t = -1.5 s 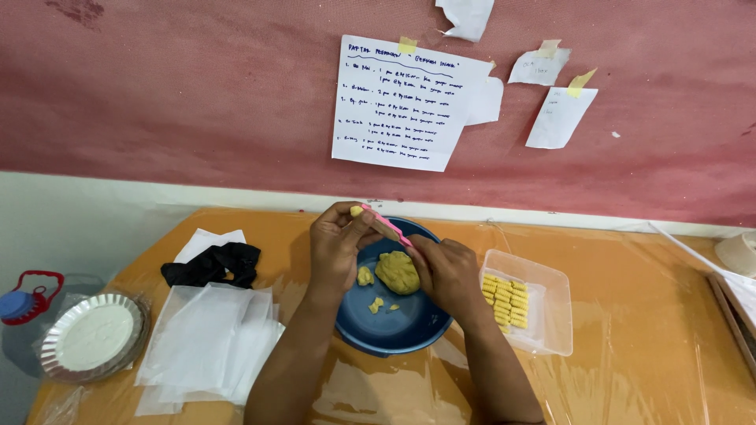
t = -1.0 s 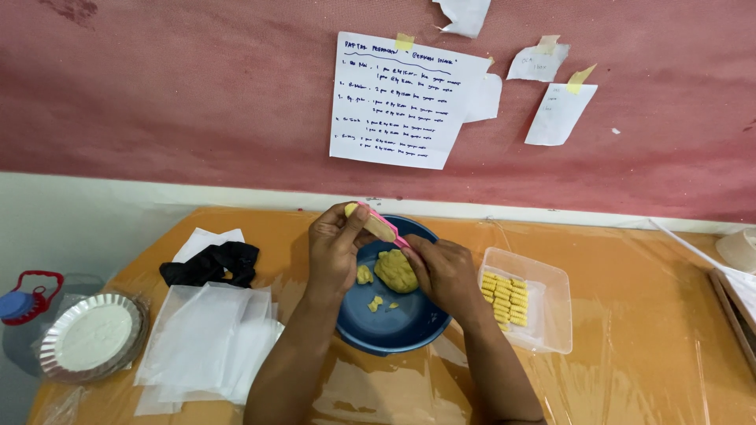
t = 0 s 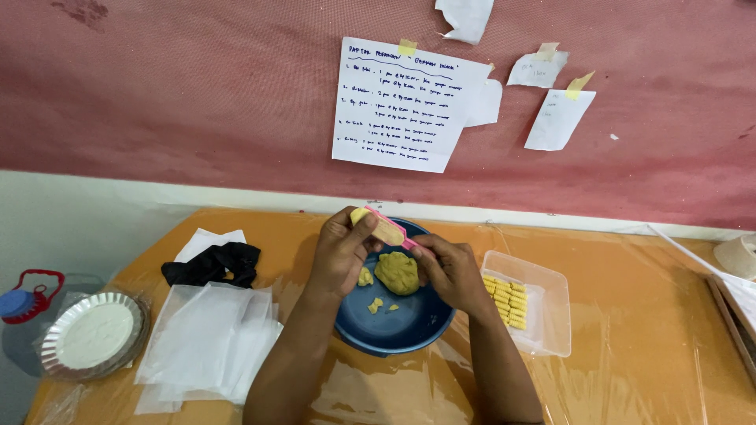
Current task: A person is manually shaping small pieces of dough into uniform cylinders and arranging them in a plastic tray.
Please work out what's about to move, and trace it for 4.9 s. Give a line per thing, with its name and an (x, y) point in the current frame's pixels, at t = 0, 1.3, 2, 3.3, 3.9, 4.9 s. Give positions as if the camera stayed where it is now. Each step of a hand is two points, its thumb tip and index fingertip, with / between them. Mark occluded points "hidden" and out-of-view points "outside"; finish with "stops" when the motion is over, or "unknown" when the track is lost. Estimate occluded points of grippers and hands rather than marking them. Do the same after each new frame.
pink ridged dough paddle: (387, 228) (384, 224) (393, 273) (377, 252) (389, 273) (398, 260)
small yellow dough piece: (379, 228) (374, 217) (397, 271) (381, 249) (393, 271) (400, 265)
left hand: (378, 214)/(373, 222) (400, 229)/(404, 229) (394, 286)/(391, 284) (382, 271)/(380, 258) (385, 291)/(389, 278) (388, 282)/(394, 265)
right hand: (416, 249)/(404, 247) (400, 254)/(396, 258) (415, 251)/(415, 264) (415, 264)/(413, 257) (408, 277)/(400, 250) (413, 242)/(402, 253)

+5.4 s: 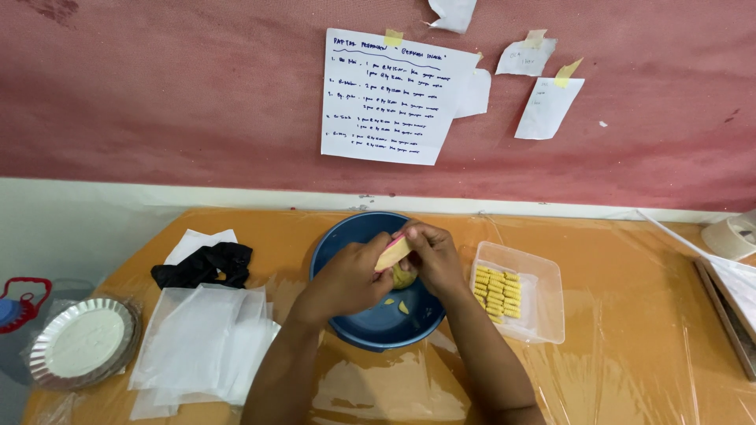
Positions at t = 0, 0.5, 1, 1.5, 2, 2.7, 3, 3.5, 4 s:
pink ridged dough paddle: (392, 249) (391, 259) (392, 259) (405, 252) (411, 253) (413, 246) (416, 246) (412, 243) (406, 236)
small yellow dough piece: (393, 253) (392, 259) (394, 259) (406, 252) (412, 253) (415, 245) (418, 245) (415, 241) (409, 234)
left hand: (388, 271)/(392, 255) (391, 278)/(390, 271) (395, 279)/(396, 266) (387, 268)/(393, 272) (387, 271)/(397, 258) (386, 267)/(392, 252) (389, 267)/(395, 253) (384, 266)/(390, 252) (380, 269)/(390, 244)
right hand: (409, 228)/(397, 241) (409, 232)/(405, 265) (404, 238)/(412, 269) (415, 233)/(416, 263) (414, 240)/(414, 262) (407, 240)/(409, 262) (402, 242)/(404, 264) (396, 246)/(402, 271) (382, 260)/(454, 197)

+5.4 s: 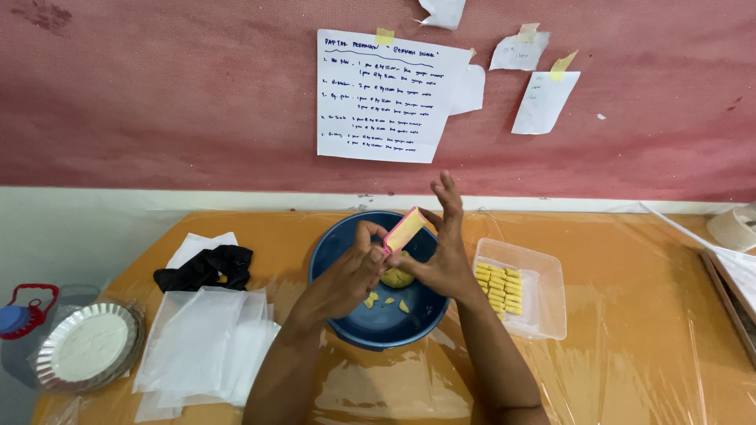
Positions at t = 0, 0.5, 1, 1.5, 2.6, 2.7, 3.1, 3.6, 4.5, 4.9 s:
pink ridged dough paddle: (402, 233) (400, 232) (404, 234) (402, 238) (396, 244) stops
left hand: (378, 247)/(388, 242) (382, 245)/(385, 245) (390, 250)/(388, 247) (387, 251)/(385, 250) (396, 255)/(385, 263) (393, 254)/(384, 263) (391, 253)/(383, 257) (395, 258)/(383, 263) (380, 258)/(376, 253) (388, 260)/(382, 258)
right hand: (383, 256)/(434, 182) (390, 253)/(434, 180) (382, 249)/(429, 183) (392, 244)/(444, 177) (397, 249)/(440, 179) (402, 246)/(445, 178) (409, 240)/(432, 185) (409, 244)/(424, 201) (511, 287)/(508, 278) (524, 319)/(519, 311)

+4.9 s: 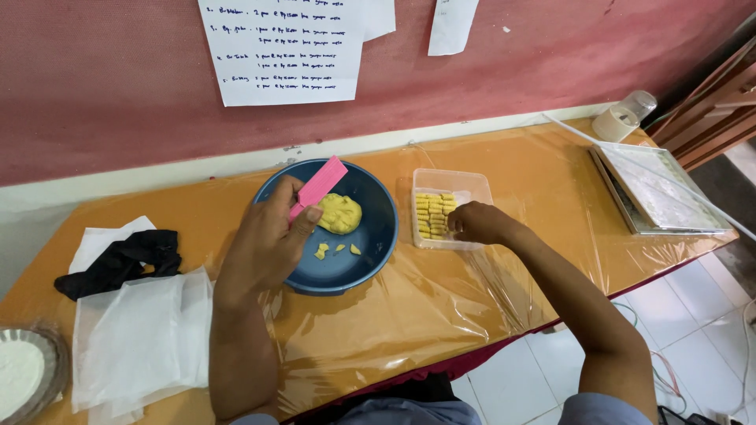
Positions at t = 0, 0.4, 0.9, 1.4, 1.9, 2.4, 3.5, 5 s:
pink ridged dough paddle: (320, 184) (323, 185) (324, 183) (321, 183) (308, 180) (303, 174) (297, 171) (315, 161)
yellow dough scraps: (338, 249) (338, 249) (338, 249) (338, 249) (338, 249) hidden hidden (314, 174)
left hand: (316, 204)/(311, 205) (321, 204)/(314, 205) (322, 199)/(316, 205) (321, 199)/(313, 206) (322, 205)/(300, 198) (323, 209)/(296, 193) (306, 201)/(290, 186) (304, 168)/(310, 197)
right hand: (457, 237)/(452, 231) (453, 239)/(451, 232) (453, 239)/(452, 234) (456, 234)/(453, 235) (392, 233)/(389, 228) (339, 245)/(325, 244) (345, 243)/(344, 247) (323, 179)/(324, 164)

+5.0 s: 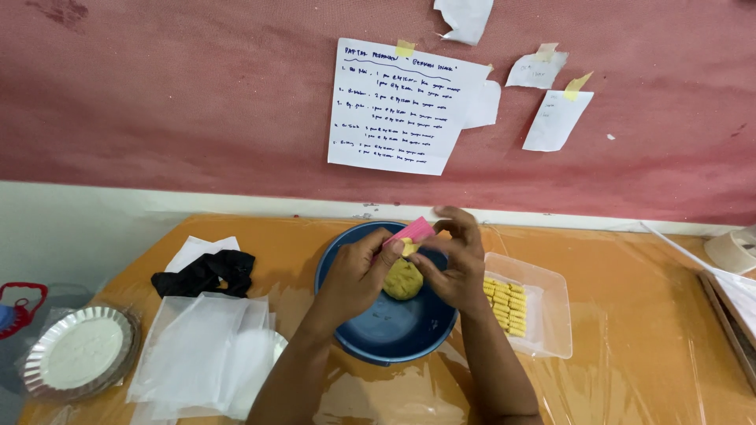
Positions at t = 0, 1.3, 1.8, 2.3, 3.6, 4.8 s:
left hand: (400, 238)/(396, 265) (409, 253)/(401, 272) (404, 241)/(386, 274) (406, 227)/(402, 270) (403, 252)/(407, 248) (404, 248)/(405, 251)
right hand: (412, 251)/(417, 238) (424, 240)/(411, 260) (419, 242)/(402, 261) (416, 246)/(405, 263) (405, 248)/(404, 272) (402, 249)/(406, 270)

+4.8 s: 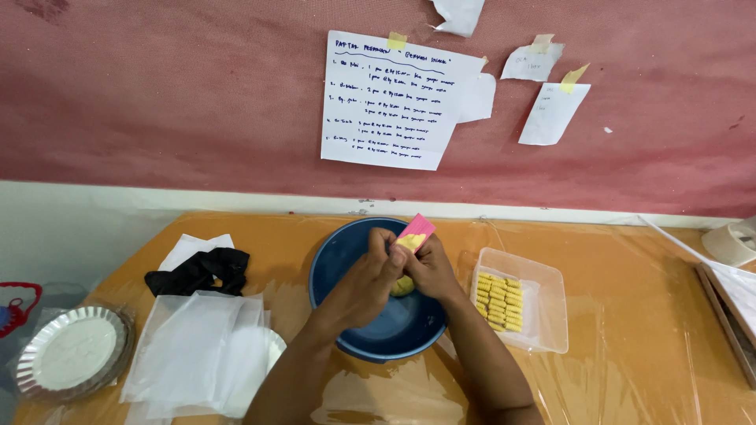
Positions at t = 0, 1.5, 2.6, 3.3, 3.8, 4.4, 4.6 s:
pink ridged dough paddle: (415, 234) (372, 222) (370, 222) (367, 230) (373, 218) (381, 217) (377, 224)
yellow dough scraps: (411, 242) (375, 220) (372, 222) (368, 232) (378, 221) (390, 222) (387, 230)
left hand: (398, 246)/(400, 248) (389, 229)/(388, 229) (391, 229)/(389, 240) (393, 240)/(382, 224) (394, 232)/(387, 213) (393, 257)/(386, 212) (384, 255)/(377, 201)
right hand: (398, 246)/(401, 267) (408, 246)/(396, 272) (406, 247)/(395, 268) (403, 247)/(390, 263) (410, 243)/(395, 264) (419, 239)/(408, 265) (419, 244)/(409, 270)

